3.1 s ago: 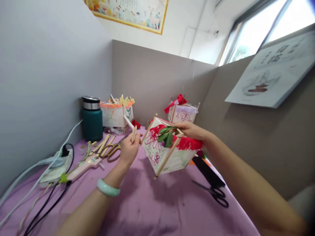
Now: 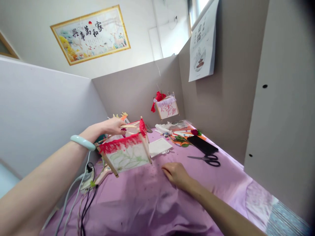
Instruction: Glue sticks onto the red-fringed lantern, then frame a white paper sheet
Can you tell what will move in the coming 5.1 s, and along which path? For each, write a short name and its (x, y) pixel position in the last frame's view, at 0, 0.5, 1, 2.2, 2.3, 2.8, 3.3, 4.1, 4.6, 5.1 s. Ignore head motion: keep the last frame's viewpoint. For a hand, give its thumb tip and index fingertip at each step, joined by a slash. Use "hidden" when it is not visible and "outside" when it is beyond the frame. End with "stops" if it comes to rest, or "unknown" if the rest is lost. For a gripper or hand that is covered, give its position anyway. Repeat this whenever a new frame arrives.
red-fringed paper lantern: (125, 149) (130, 149) (134, 149) (151, 148) (152, 150) (153, 150) (146, 153) stops
bunch of short wooden sticks: (130, 125) (128, 124) (127, 123) (141, 124) (143, 125) (146, 133) (141, 135) (147, 141) (152, 138) (149, 145)
right hand: (165, 170)/(163, 172) (165, 170)/(163, 172) (165, 170)/(163, 172) (166, 154)/(167, 157) (168, 155)/(168, 157) (168, 156)/(168, 157) (162, 172)/(161, 168) (159, 164)/(160, 164) stops

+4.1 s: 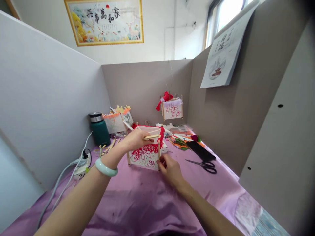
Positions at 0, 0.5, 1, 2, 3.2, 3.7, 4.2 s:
red-fringed paper lantern: (146, 149) (145, 149) (147, 149) (145, 142) (95, 160) (141, 147) (144, 151)
bunch of short wooden sticks: (152, 137) (157, 135) (154, 141) (146, 156) hidden (162, 163) hidden
right hand: (159, 161)/(159, 162) (159, 161)/(160, 162) (159, 161)/(159, 162) (168, 163)/(163, 153) (125, 179)/(122, 165) (160, 162)/(156, 159) (169, 168)/(167, 167)

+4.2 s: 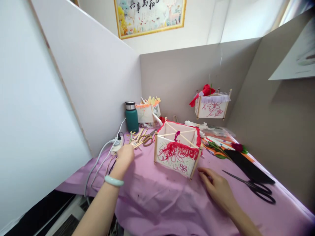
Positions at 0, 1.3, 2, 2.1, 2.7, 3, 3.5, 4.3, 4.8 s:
bunch of short wooden sticks: hidden (222, 207) (186, 131) (186, 133) (187, 119) (194, 122) (194, 128) stops
pink hot glue gun: hidden (253, 180) (236, 148) (221, 150) (218, 143) (235, 144) (231, 146) (223, 140) (219, 138)
right hand: (202, 173)/(198, 170) (226, 182)/(212, 170) (218, 156)/(213, 167) (207, 155)/(202, 163) (206, 146)/(205, 146) (224, 150)/(218, 148) (224, 151)/(230, 172) (216, 147)/(229, 165) (213, 145)/(227, 164)

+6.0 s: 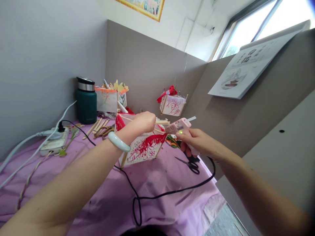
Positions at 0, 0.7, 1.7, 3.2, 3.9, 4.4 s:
pink hot glue gun: (179, 128) (178, 129) (172, 124) (171, 121) stops
right hand: (174, 134)/(182, 147) (174, 135)/(182, 147) (169, 134)/(183, 141) (169, 133)/(178, 135) (168, 130)/(182, 134) (170, 130)/(184, 135)

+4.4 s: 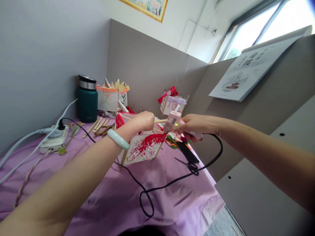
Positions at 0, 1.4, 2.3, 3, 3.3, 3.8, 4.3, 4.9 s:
red-fringed paper lantern: (141, 140) (141, 140) (142, 142) (143, 142) (150, 140) (143, 135) stops
bunch of short wooden sticks: (160, 121) (161, 122) (161, 122) (158, 114) (127, 122) (131, 158) (128, 157) (128, 156)
pink hot glue gun: (174, 121) (179, 127) (177, 133) (180, 134) (192, 144) (156, 149) stops
left hand: (152, 128)/(149, 127) (152, 128)/(150, 127) (154, 128)/(150, 128) (153, 122)/(150, 122) (136, 126)/(131, 132) (140, 156)/(137, 154) stops
right hand: (171, 131)/(185, 136) (177, 135)/(185, 143) (167, 136)/(167, 133) (171, 135)/(170, 133) (180, 146)/(176, 147) (148, 158)/(148, 169) (145, 155)/(151, 173) (145, 156)/(152, 175)

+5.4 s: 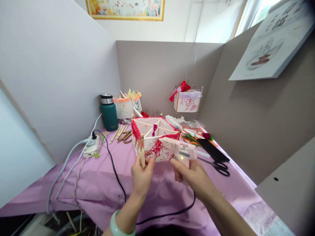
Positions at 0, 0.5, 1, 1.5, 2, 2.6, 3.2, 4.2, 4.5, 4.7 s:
bunch of short wooden sticks: (143, 158) (142, 155) (138, 148) (139, 145) (132, 146) (137, 144) (137, 144) (134, 147) (135, 149) (140, 151)
pink hot glue gun: (180, 151) (185, 159) (172, 155) (168, 150) (165, 149) (164, 148) (164, 144) (162, 142) (176, 145) (181, 144)
left hand: (155, 156)/(150, 154) (155, 152)/(151, 153) (147, 145)/(145, 145) (145, 141)/(144, 142) (140, 140)/(137, 139) (143, 140)/(139, 137) (143, 140)/(139, 137) (140, 142)/(138, 140) (141, 142)/(138, 140) (144, 144)/(143, 140)
right hand: (171, 159)/(173, 171) (175, 168)/(173, 167) (164, 164)/(163, 168) (159, 158)/(159, 162) (157, 158)/(158, 164) (156, 157)/(156, 159) (155, 153)/(157, 162) (155, 152)/(158, 157) (166, 152)/(165, 153) (168, 152)/(168, 153)

